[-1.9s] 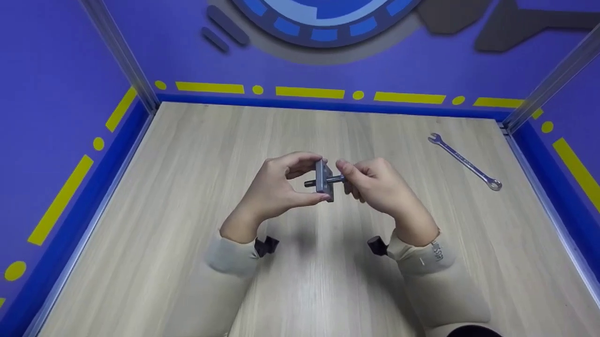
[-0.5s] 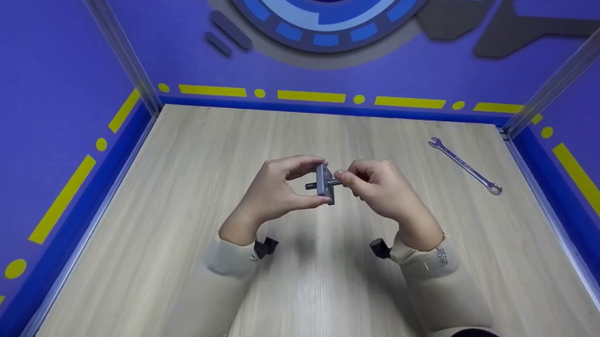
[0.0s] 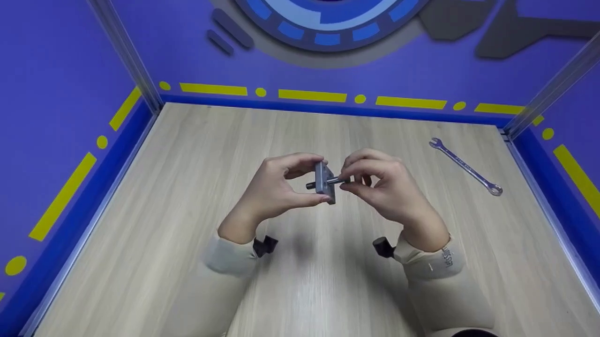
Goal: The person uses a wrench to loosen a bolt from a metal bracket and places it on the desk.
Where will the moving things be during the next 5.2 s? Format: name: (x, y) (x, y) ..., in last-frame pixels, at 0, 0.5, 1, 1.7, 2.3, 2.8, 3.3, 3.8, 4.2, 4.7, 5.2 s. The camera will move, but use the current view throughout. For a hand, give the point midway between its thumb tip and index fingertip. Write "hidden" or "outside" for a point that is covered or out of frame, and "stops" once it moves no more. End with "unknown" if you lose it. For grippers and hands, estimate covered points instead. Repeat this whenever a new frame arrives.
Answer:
right hand: (344, 187) (352, 183) (344, 185) (348, 184) (345, 185) (343, 181) (344, 183) (344, 179) (353, 182) (346, 182) (350, 176)

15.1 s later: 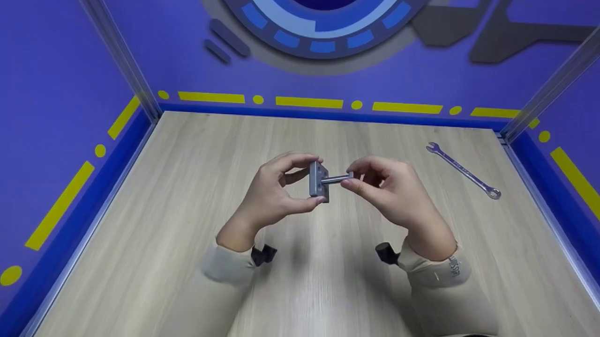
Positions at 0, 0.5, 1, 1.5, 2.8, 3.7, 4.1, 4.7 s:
right hand: (347, 184) (347, 182) (350, 186) (351, 186) (354, 188) (351, 185) (354, 189) (362, 187)

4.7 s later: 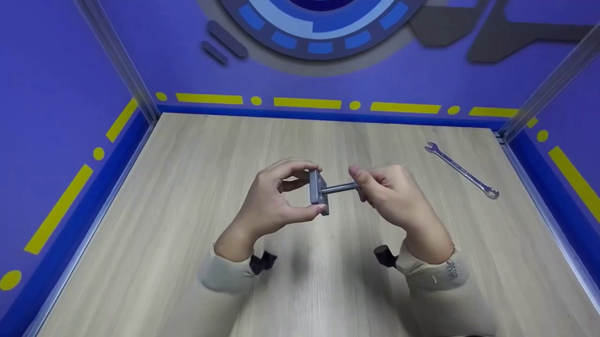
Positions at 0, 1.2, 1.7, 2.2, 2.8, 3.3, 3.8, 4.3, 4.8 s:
gray metal bracket: (318, 191) (315, 189) (312, 186) stops
right hand: (360, 190) (355, 192) (350, 186) (354, 182) (347, 180) (346, 184) (354, 187) (349, 181) (350, 180)

